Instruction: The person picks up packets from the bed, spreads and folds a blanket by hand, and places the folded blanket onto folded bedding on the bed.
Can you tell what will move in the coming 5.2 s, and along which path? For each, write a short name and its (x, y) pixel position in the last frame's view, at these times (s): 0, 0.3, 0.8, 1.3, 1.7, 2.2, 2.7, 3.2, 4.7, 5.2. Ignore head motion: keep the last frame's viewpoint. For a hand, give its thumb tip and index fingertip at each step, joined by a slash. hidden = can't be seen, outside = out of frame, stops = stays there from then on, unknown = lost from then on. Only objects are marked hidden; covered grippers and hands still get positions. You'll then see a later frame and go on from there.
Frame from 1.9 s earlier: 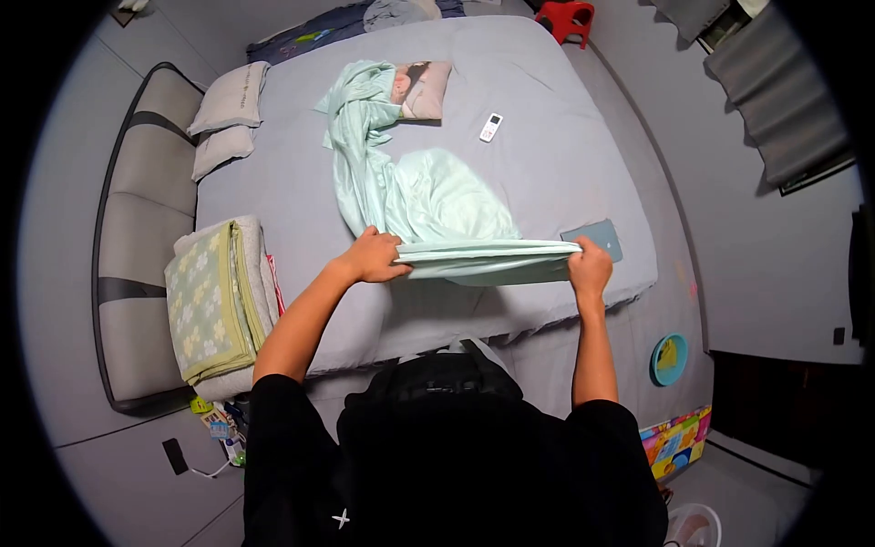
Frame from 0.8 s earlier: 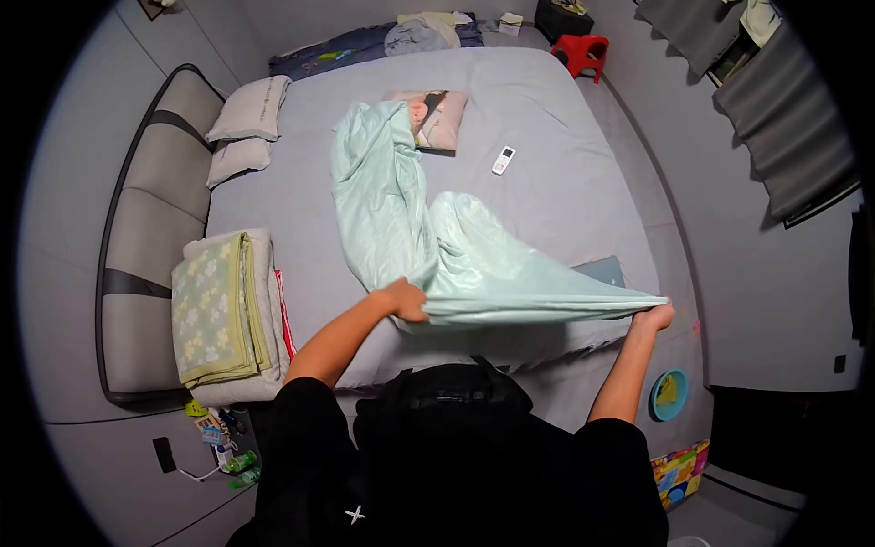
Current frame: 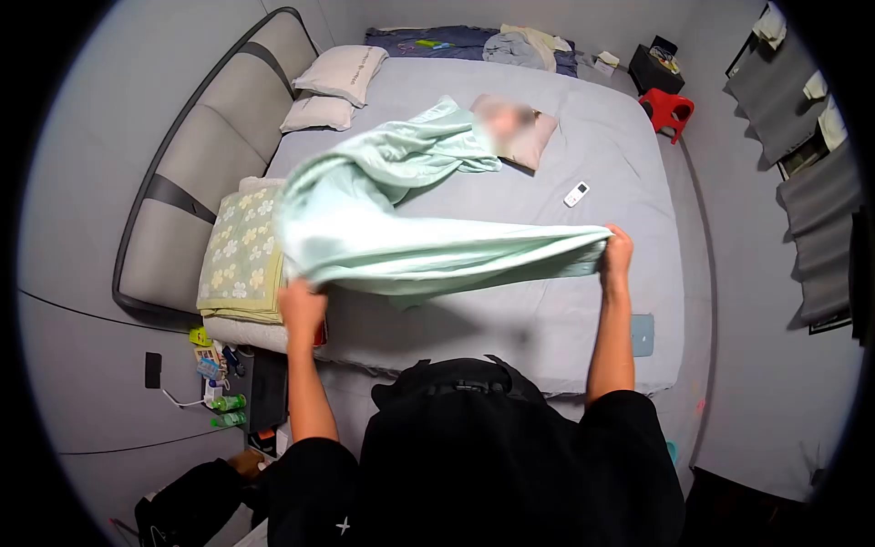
mint green blanket: (390, 226) (443, 250) (459, 261) (464, 264) (448, 245) (443, 243) (439, 240) (441, 235) stops
left hand: (319, 291)/(305, 285) (419, 309)/(413, 311) (420, 274)/(413, 286) (424, 292)/(415, 275) (544, 300)/(543, 259) (522, 298)/(516, 289) (508, 284)/(507, 283) (480, 268)/(479, 268) (487, 272)/(482, 271) (503, 283)/(498, 281)
right hand: (606, 240)/(597, 233) (687, 242)/(684, 231) (637, 276)/(632, 265) (619, 274)/(609, 264) (563, 268)/(560, 268) (548, 278)/(543, 275) (546, 278)/(541, 275) (543, 281)/(557, 278) (556, 274)/(552, 267) (550, 277)/(556, 269)

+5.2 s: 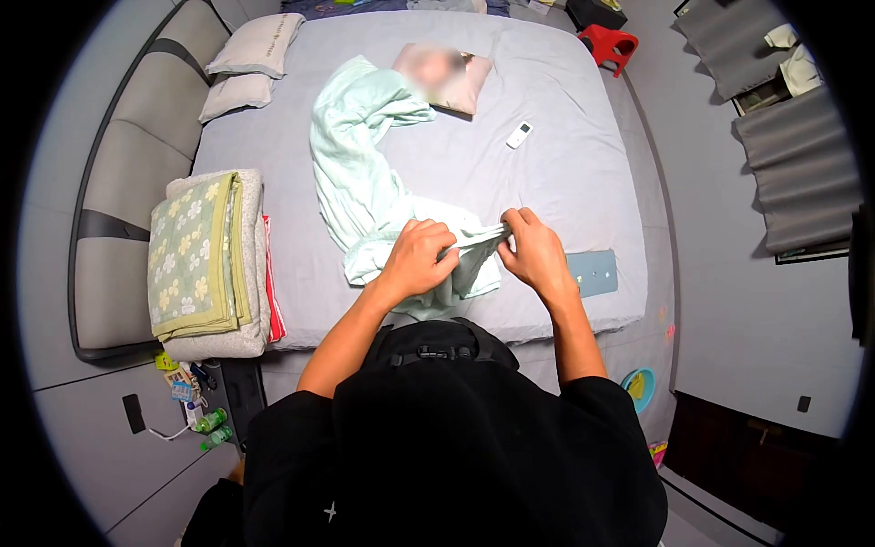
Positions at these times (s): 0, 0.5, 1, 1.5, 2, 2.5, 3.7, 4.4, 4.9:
mint green blanket: (383, 205) (382, 203) (377, 207) (374, 208) (374, 209) (368, 215) (410, 226) stops
right hand: (507, 238)/(513, 228) (508, 242)/(510, 243) (505, 256)/(505, 257) (495, 259)/(494, 262) (491, 249)/(491, 251) (491, 253)/(492, 256) (671, 231)/(658, 235) (658, 229)/(648, 233) (646, 218)/(635, 221)

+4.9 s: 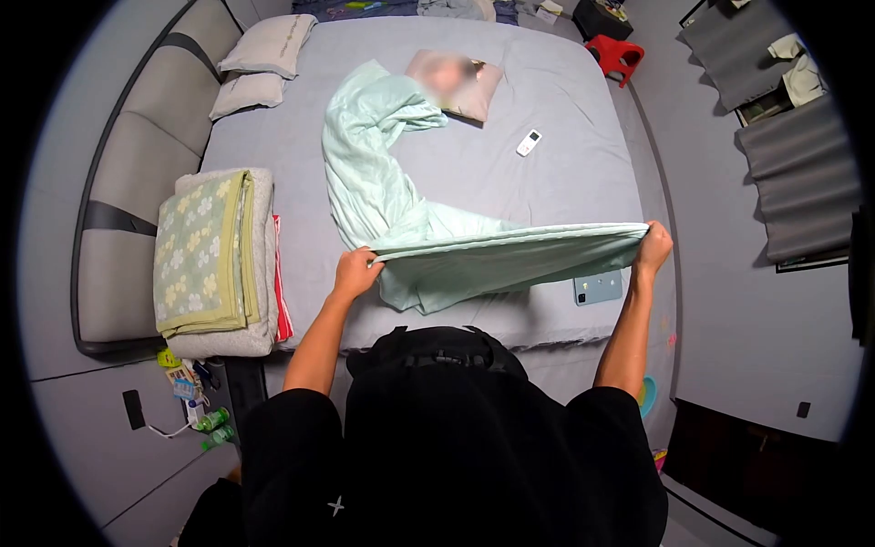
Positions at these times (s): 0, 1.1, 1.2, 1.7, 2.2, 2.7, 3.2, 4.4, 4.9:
mint green blanket: (424, 230) (423, 228) (423, 227) (410, 221) (394, 213) (398, 211) (400, 204) (398, 210) (401, 213)
left hand: (382, 264)/(377, 264) (360, 260)/(351, 258) (360, 263)/(347, 262) (412, 260)/(402, 268) (446, 300)/(439, 299) (451, 307)/(451, 301) (443, 287)/(449, 285) (440, 284)/(440, 277) (463, 275)/(470, 265)
right hand: (654, 226)/(643, 229) (676, 239)/(671, 239) (672, 239)/(666, 240) (567, 236)/(569, 226) (454, 303)/(455, 291) (495, 308)/(509, 305) (500, 315)/(515, 312) (480, 315)/(496, 313) (485, 315)/(498, 311)

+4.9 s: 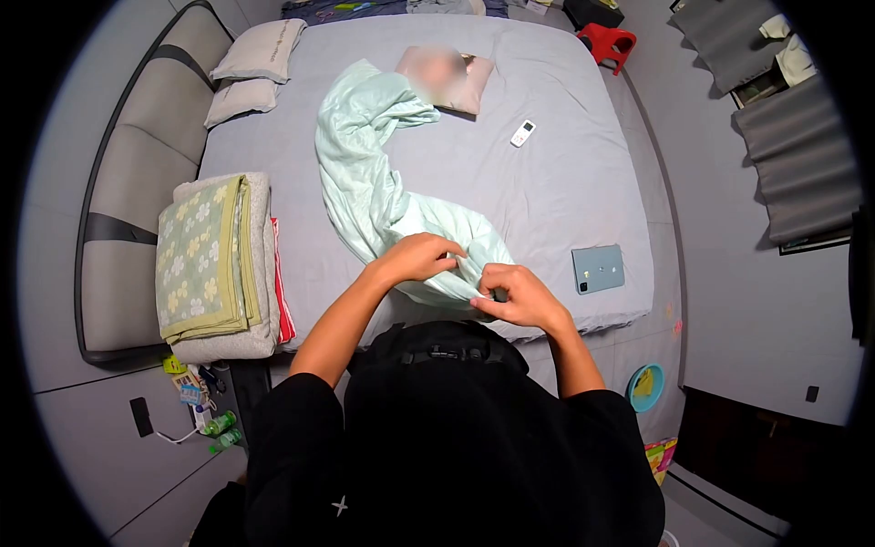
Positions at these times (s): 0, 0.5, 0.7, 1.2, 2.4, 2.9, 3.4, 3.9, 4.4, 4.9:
mint green blanket: (390, 205) (392, 203) (393, 201) (394, 201) (396, 202) (396, 199) (395, 199) (415, 201) (414, 200) (393, 196)
left hand: (455, 265)/(462, 254) (451, 254)/(447, 244) (452, 252)/(449, 237) (448, 233)/(449, 231) (421, 241)/(430, 232) (422, 272)/(428, 267) (402, 288)/(393, 279) (346, 248)/(339, 237) (310, 222)/(307, 221) (324, 308)/(323, 300)
right hand: (477, 303)/(491, 299) (497, 282)/(508, 281) (496, 276)/(507, 277) (499, 262)/(508, 267) (489, 279)/(495, 281) (486, 276)/(497, 274) (505, 286)/(519, 287) (607, 249)/(615, 260) (612, 223)/(618, 232) (585, 195)/(593, 199)

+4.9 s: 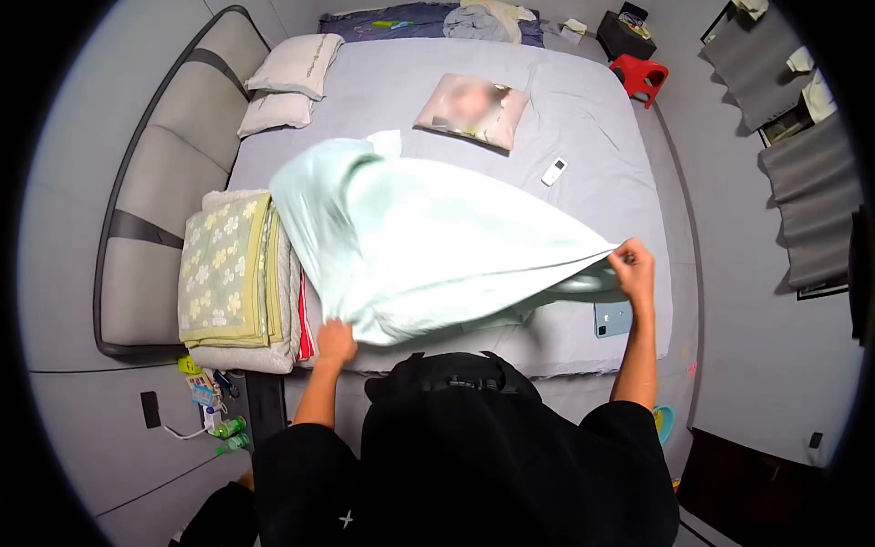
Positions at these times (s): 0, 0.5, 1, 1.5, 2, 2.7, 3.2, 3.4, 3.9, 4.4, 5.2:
mint green blanket: (424, 239) (454, 255) (414, 257) (403, 263) (403, 260) (390, 266) (412, 270) (427, 272) (457, 277) (458, 284) (427, 274)
left hand: (347, 337)/(347, 329) (341, 279)/(349, 258) (399, 301)/(407, 285) (398, 322)/(393, 288) (423, 318)/(418, 311) (422, 332)/(421, 326) (443, 328)/(433, 325) (408, 321)/(401, 317) (330, 310)/(323, 300) (308, 288)/(301, 287) (430, 340)/(423, 337)
right hand: (612, 254)/(619, 258) (605, 235)/(617, 230) (473, 314)/(477, 296) (441, 309)/(435, 303) (436, 313)/(435, 304) (464, 305)/(465, 297) (523, 288)/(520, 287) (566, 279)/(561, 284) (669, 271)/(661, 269) (644, 235)/(638, 241) (466, 334)/(459, 312)

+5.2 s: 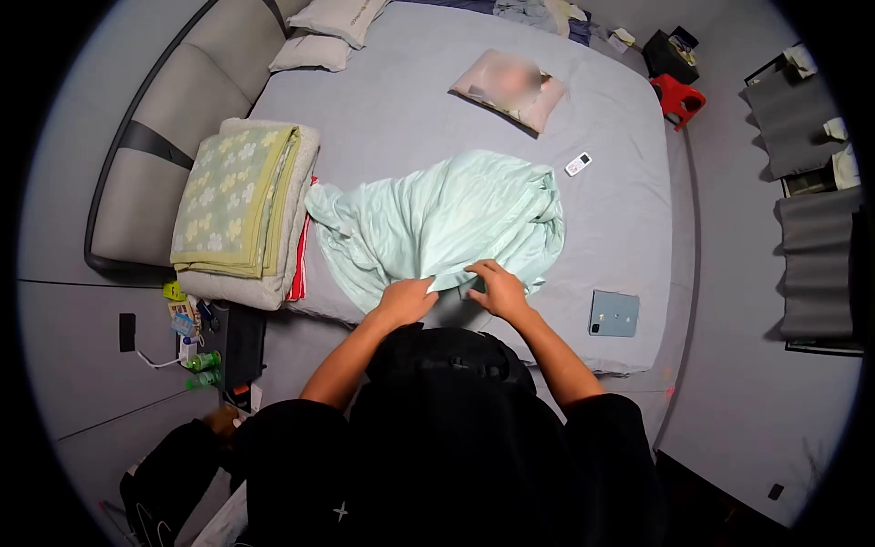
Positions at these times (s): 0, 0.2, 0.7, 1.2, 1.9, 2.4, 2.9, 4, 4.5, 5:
mint green blanket: (444, 226) (441, 229) (437, 236) (464, 238) (456, 225) (459, 223) (457, 219) (457, 216) (437, 185) (452, 195)
left hand: (435, 293)/(427, 289) (440, 295)/(435, 288) (405, 291)/(405, 285) (394, 274)/(391, 268) (449, 264)/(442, 259) (440, 273)/(453, 240) (441, 239)/(453, 235) (462, 273)/(467, 265) (197, 193)/(201, 184) (420, 237)/(425, 232)
right hand: (472, 295)/(470, 271) (450, 297)/(446, 276) (504, 247)/(503, 241) (575, 213)/(572, 215) (491, 262)/(495, 241) (493, 270)/(488, 260) (478, 257)/(471, 255) (467, 249)/(466, 244) (694, 218)/(698, 221) (492, 273)/(475, 252)

